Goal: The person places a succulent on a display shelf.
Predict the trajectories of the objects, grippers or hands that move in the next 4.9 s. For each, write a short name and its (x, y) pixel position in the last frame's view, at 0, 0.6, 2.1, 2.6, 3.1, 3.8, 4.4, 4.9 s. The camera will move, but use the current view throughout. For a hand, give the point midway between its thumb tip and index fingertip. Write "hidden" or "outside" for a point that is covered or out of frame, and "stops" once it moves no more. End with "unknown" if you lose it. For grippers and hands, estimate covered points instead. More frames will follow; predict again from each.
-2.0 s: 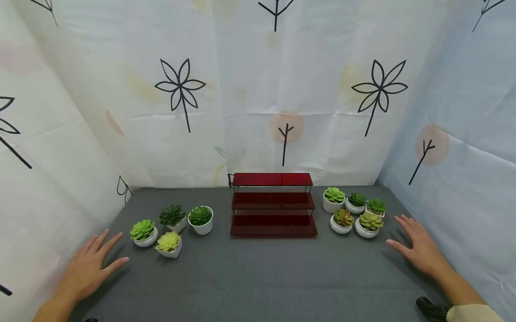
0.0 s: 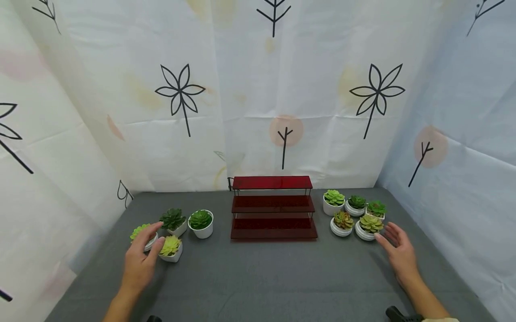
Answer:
yellow-green succulent in round ribbed white pot: (369, 227) (370, 227) (372, 227) (372, 229) (372, 225) (368, 220) (365, 214) (358, 210)
left hand: (160, 231) (176, 232) (214, 226) (225, 224) (229, 221) (234, 216) stops
right hand: (384, 229) (373, 226) (373, 231) (374, 231) (374, 228) (369, 223) (366, 216) (359, 210)

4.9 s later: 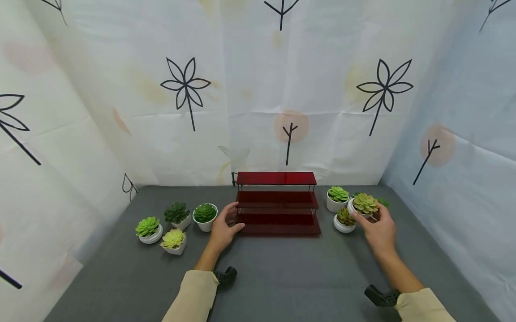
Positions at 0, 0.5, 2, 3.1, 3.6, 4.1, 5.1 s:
yellow-green succulent in round ribbed white pot: (363, 207) (353, 201) (323, 175) (313, 173) (301, 173) (299, 172) (286, 170)
right hand: (364, 207) (354, 202) (324, 175) (314, 174) (301, 175) (301, 174) (288, 173)

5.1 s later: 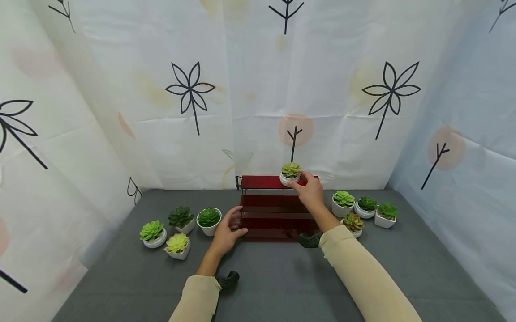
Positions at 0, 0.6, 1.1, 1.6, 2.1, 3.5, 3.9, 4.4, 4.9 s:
right hand: (293, 177) (290, 176) (290, 178) (295, 179) (303, 188) (329, 239) (343, 242) (365, 250) (369, 239)

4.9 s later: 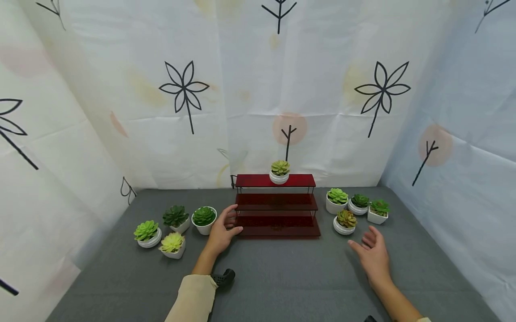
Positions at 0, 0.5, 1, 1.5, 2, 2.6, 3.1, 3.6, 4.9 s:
reddish-green succulent in round ribbed white pot: (345, 222) (345, 222) (345, 222) (343, 221) (338, 220) (338, 218) (339, 211) (334, 200) (317, 175)
right hand: (362, 235) (354, 228) (348, 227) (346, 225) (345, 224) (341, 220) (341, 213) (336, 200) (319, 177)

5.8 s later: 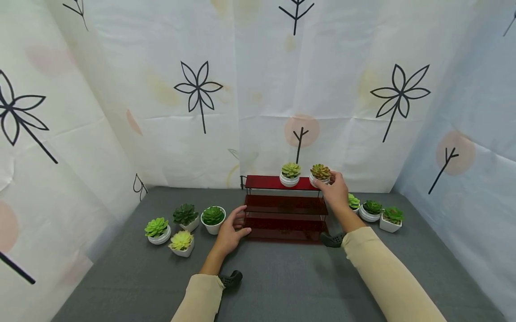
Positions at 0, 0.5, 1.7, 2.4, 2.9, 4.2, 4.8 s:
right hand: (323, 176) (320, 175) (326, 189) (343, 199) (358, 207) (391, 225) (399, 226)

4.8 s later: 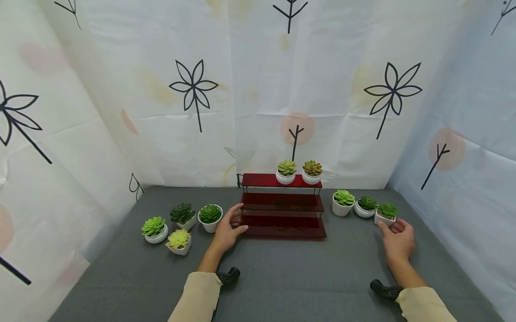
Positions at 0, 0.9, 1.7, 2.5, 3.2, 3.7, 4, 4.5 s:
green succulent in square white pot: (386, 214) (387, 213) (386, 216) (375, 221) (355, 217) (340, 209) (333, 203) (323, 200)
right hand: (393, 221) (391, 216) (392, 219) (380, 224) (359, 221) (342, 212) (336, 206) (327, 201)

